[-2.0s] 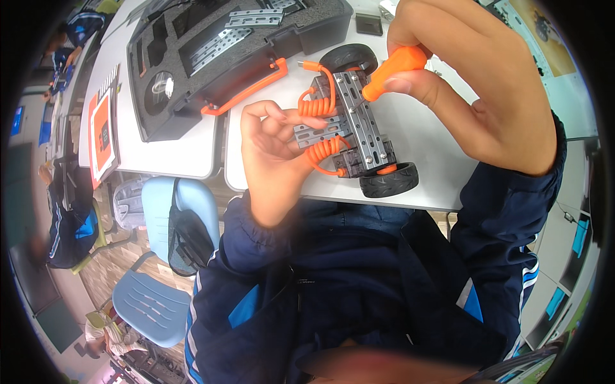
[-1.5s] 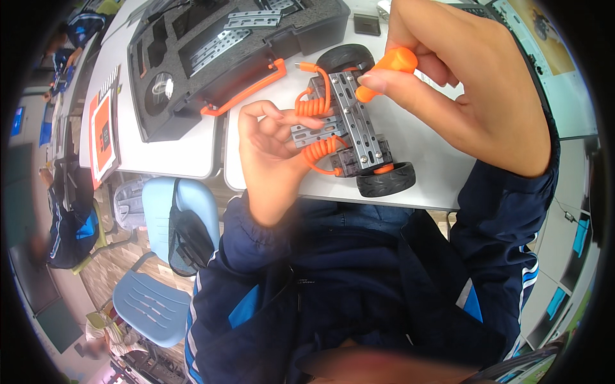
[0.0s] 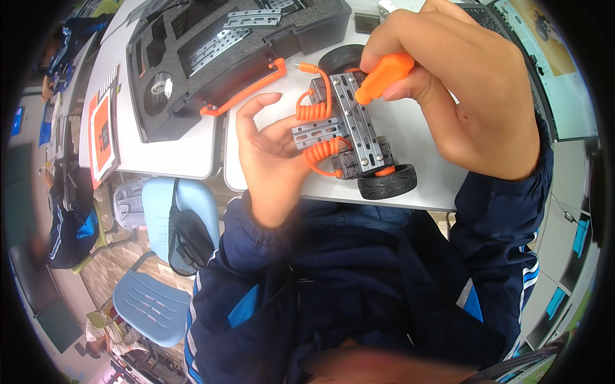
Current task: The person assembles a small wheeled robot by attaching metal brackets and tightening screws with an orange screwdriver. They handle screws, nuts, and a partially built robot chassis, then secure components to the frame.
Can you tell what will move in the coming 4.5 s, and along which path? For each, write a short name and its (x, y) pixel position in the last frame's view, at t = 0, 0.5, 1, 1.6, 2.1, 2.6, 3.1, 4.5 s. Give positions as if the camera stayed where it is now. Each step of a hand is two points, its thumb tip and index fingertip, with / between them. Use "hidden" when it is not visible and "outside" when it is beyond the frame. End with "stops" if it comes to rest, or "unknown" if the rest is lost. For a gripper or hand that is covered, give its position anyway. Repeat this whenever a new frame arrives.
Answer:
orange screwdriver: (382, 79) (382, 80) (454, 26) (442, 63) (426, 60) (374, 111) (375, 108) (412, 83)
right hand: (399, 81)/(392, 62) (369, 82)/(379, 61) (460, 22)/(470, 23) (442, 68)/(441, 58) (417, 80)/(414, 71) (366, 134)/(360, 124) (365, 133)/(359, 123) (449, 82)/(403, 44)

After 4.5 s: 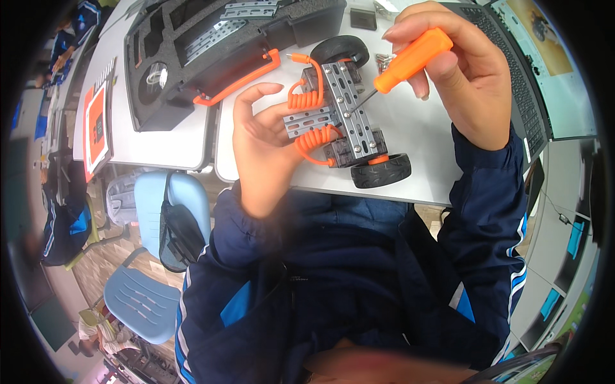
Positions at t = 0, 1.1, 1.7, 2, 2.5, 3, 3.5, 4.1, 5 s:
orange screwdriver: (404, 67) (382, 78) (390, 80) (389, 81) (391, 81) (384, 76) stops
left hand: (330, 133)/(279, 87) (329, 132)/(280, 87) (329, 132)/(278, 88) (331, 133)/(280, 89) (333, 133)/(281, 89) (333, 133)/(272, 89) (330, 133)/(272, 89) (329, 133)/(272, 100) (327, 132)/(272, 102)
right hand: (441, 64)/(395, 31) (381, 77)/(352, 31) (404, 95)/outside (410, 81)/(374, 31) (401, 85)/(380, 29) (399, 83)/(381, 39) (379, 94)/(354, 61) (384, 88)/(360, 62) (373, 87)/(348, 58)

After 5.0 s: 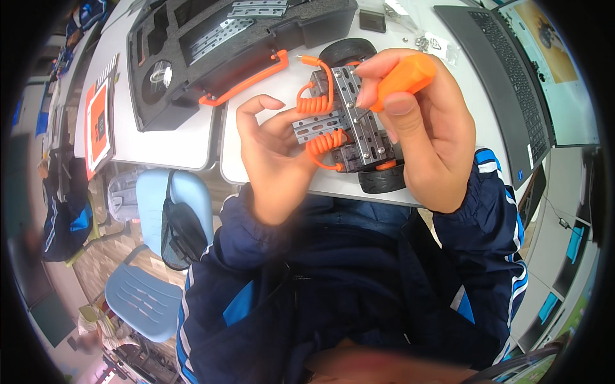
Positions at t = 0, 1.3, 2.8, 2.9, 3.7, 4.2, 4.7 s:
orange screwdriver: (400, 83) (409, 94) (383, 111) (382, 110) (406, 96) (392, 109) (384, 110)
right hand: (388, 98)/(363, 65) (384, 112)/(384, 52) (416, 115)/(404, 92) (406, 112)/(402, 89) (368, 123)/(430, 97) (393, 132)/(390, 93) (372, 153)/(396, 95)

